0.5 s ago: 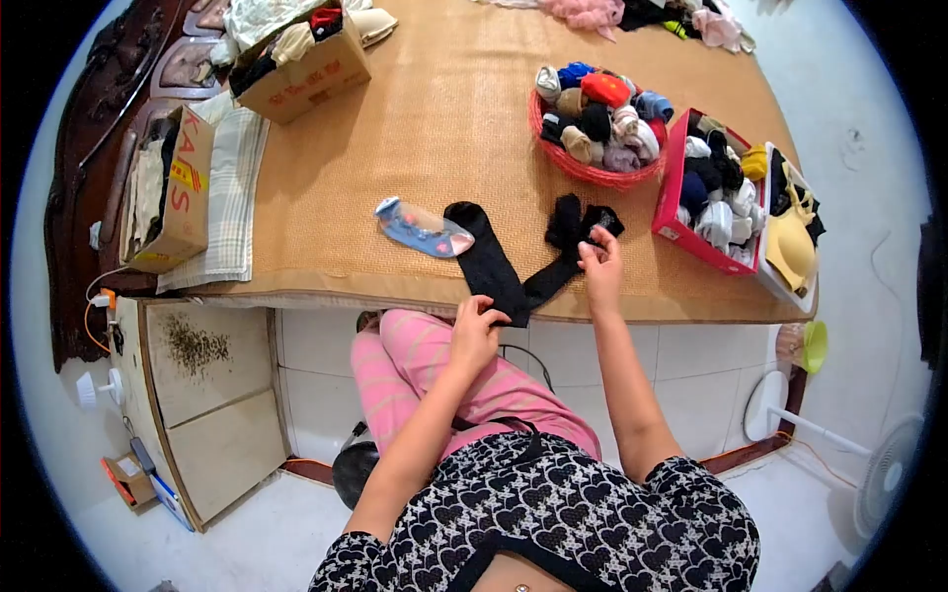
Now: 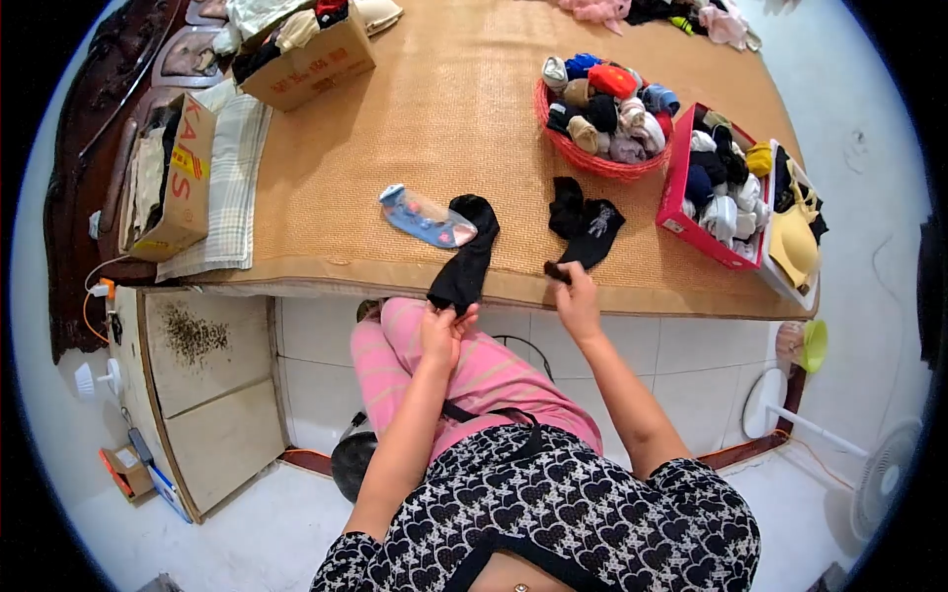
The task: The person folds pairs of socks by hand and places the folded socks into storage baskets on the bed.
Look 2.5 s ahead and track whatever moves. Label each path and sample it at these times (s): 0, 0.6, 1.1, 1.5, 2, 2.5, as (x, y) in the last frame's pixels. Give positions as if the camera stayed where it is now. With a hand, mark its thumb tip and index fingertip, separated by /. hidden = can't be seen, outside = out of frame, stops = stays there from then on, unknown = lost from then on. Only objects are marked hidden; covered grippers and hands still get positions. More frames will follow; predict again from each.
black sock: (468, 258) (475, 281) (460, 297) (452, 299) (443, 317) (417, 343)
black sock with gray motif: (588, 241) (554, 270) (489, 307) (475, 296) (474, 288) (427, 352)
left hand: (448, 302)/(452, 290) (459, 341)/(471, 333) (449, 349)/(448, 352) (439, 360)/(446, 357) (424, 362)/(426, 357) (404, 377)/(402, 363)
right hand: (555, 285)/(560, 274) (575, 229)/(562, 236) (487, 232)/(474, 233) (498, 289)/(514, 276) (490, 308)/(491, 297) (434, 362)/(431, 355)

